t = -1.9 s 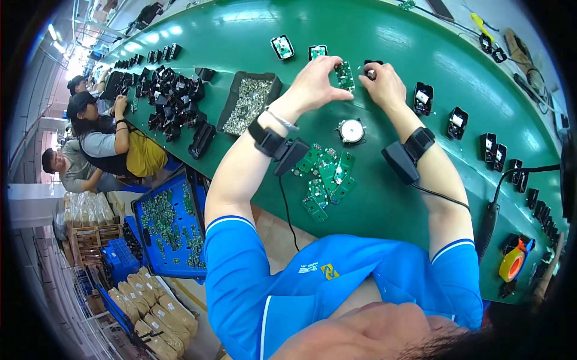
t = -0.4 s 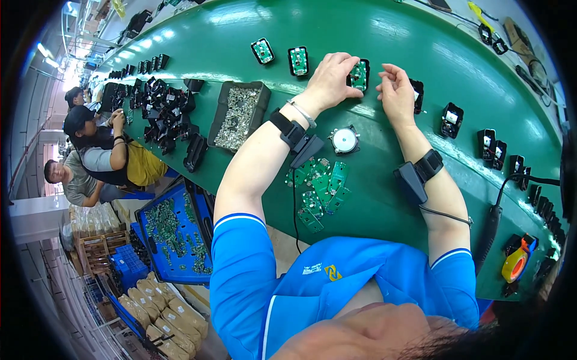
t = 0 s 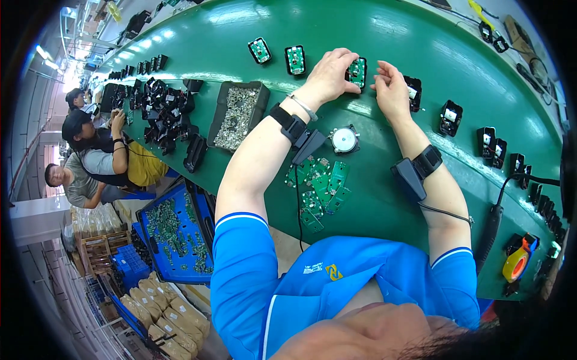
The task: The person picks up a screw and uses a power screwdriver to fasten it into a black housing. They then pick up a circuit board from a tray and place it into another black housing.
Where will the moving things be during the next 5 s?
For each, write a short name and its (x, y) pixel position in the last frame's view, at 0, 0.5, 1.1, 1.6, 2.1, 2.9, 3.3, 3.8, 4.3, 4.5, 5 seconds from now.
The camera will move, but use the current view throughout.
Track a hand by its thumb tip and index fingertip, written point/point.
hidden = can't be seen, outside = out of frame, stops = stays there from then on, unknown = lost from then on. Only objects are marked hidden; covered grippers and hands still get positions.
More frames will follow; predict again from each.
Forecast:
green circuit board: (356, 72) (352, 74) (351, 72) (348, 69) (343, 69) (354, 72) stops
black power screwdriver: (490, 234) (490, 234) (490, 234) (490, 234) (490, 234) (490, 234) (493, 242) (518, 262) (521, 272) (523, 263) (526, 255)
left hand: (356, 90)/(357, 57) (350, 90)/(356, 58) (344, 83)/(351, 57) (343, 71)/(339, 53) (337, 73)/(334, 54) (377, 163)/(386, 135) (428, 226)/(436, 211) (486, 283)/(485, 263) (470, 213)/(474, 206) (467, 216)/(470, 210) (471, 216)/(470, 214)
right hand: (379, 76)/(379, 63) (361, 71)/(367, 59) (351, 71)/(355, 58) (352, 70)/(354, 57) (348, 69)/(351, 56) (495, 229)/(515, 221) (497, 225)/(504, 212) (531, 254)/(535, 232) (526, 270)/(535, 246) (529, 259)/(536, 238) (533, 254)/(540, 232)

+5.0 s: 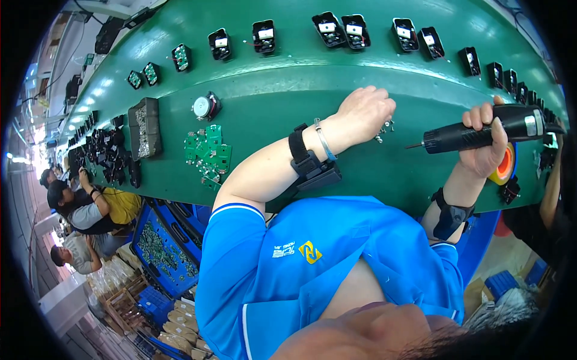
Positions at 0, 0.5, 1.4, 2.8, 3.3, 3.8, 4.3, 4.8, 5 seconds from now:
black power screwdriver: (482, 129) (462, 79) (435, 57) (436, 66) (438, 71) (439, 78) (411, 40) outside outside
small silver screw: hidden (356, 95) (353, 95) (352, 101) (353, 105) (357, 103) (308, 74) (293, 25) hidden
left hand: (386, 116)/(385, 114) (349, 93)/(356, 88) (338, 93)/(351, 88) (345, 99)/(360, 95) (343, 100)/(354, 103) (351, 96)/(363, 107) (314, 63)/(340, 67) (324, 58)/(289, 11) (325, 56)/(290, 9)
right hand: (496, 125)/(494, 94) (490, 71)/(480, 40) (474, 52)/(460, 18) (479, 65)/(466, 27) (484, 74)/(472, 28) (472, 91)/(470, 32) (466, 55)/outside outside outside

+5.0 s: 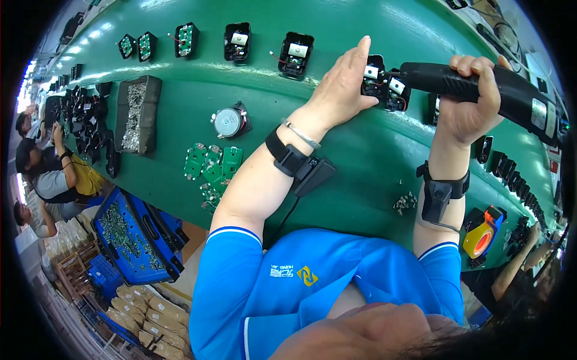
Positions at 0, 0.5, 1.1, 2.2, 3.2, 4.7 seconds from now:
black power screwdriver: (480, 88) (462, 73) (457, 72) (470, 90) (488, 204) (487, 137)
small silver screw: hidden hidden hidden hidden (387, 151) (393, 102)
right hand: (485, 75)/(499, 56) (456, 57)/(472, 37) (447, 56)/(465, 33) (458, 72)/(461, 64) (511, 223)/(530, 193) (505, 136)/(529, 119)

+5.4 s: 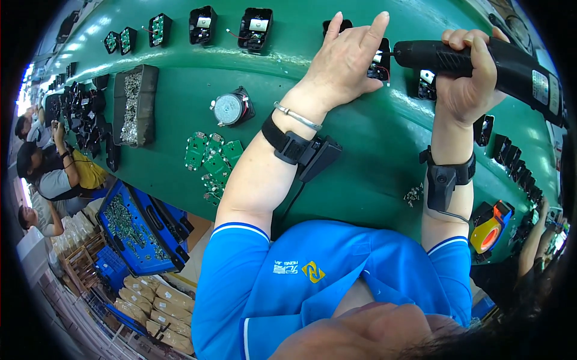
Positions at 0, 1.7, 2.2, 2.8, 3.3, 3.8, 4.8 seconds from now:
black power screwdriver: (481, 67) (500, 200) (500, 203) (498, 198) (500, 206) (501, 208) (498, 89)
small silver screw: hidden hidden (414, 170) (411, 147) (415, 146) (414, 147) hidden
left hand: (375, 79)/(387, 16) (402, 165)/(416, 162) (404, 168)/(407, 165) (408, 142)/(411, 143) (411, 137)/(415, 145) (411, 141)/(414, 149) (392, 84)/(400, 28)
right hand: (477, 47)/(492, 28) (515, 204)/(528, 189) (511, 207)/(525, 191) (519, 219)/(537, 189) (517, 227)/(538, 197) (513, 228)/(538, 199) (498, 71)/(514, 58)

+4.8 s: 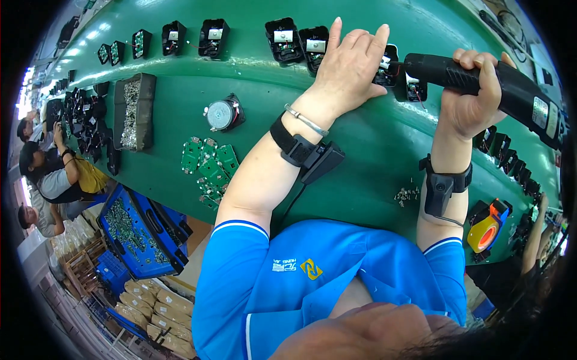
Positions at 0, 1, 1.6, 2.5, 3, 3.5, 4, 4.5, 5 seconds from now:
black power screwdriver: (485, 85) (468, 70) (457, 51) (504, 122) (497, 212) (498, 206) (497, 198) (499, 112) (475, 72)
small silver screw: hidden hidden hidden hidden hidden (411, 153) (408, 156) (398, 80) hidden
left hand: (380, 88)/(385, 31) (374, 86)/(375, 43) (370, 81)/(371, 41) (362, 69)/(368, 29) (398, 178)/(408, 175) (404, 156)/(409, 151) (406, 151)/(406, 157) (379, 91)/(380, 40) (385, 89)/(386, 39)
right hand: (484, 66)/(501, 51) (459, 49)/(479, 34) (425, 41)/(446, 14) (520, 126)/(539, 99) (508, 219)/(523, 199) (518, 230)/(536, 199) (518, 218)/(536, 181) (504, 98)/(523, 85) (474, 55)/(490, 39)

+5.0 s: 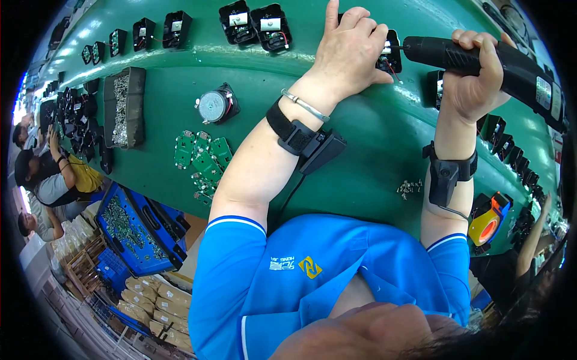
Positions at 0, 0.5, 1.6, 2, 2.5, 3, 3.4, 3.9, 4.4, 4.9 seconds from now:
black power screwdriver: (485, 66) (479, 62) (507, 188) (497, 214) (501, 212) (501, 208) (504, 207) (516, 148) (504, 111) (499, 107)
small silver screw: hidden hidden hidden hidden (421, 148) (420, 150) (424, 148) (447, 93) hidden hidden
left hand: (389, 78)/(390, 26) (386, 76)/(388, 25) (405, 119)/(422, 103) (411, 176)/(410, 174) (415, 149)/(419, 145) (419, 146)/(420, 150) (422, 143)/(422, 149) (412, 97)/(429, 56) (410, 97)/(431, 40) (408, 95)/(427, 38)
right hand: (484, 48)/(500, 33) (475, 43)/(494, 28) (525, 199)/(539, 186) (505, 216)/(520, 204) (517, 233)/(536, 208) (515, 228)/(532, 199) (517, 229)/(539, 200) (533, 152)/(547, 141) (512, 103)/(528, 91) (503, 97)/(521, 85)

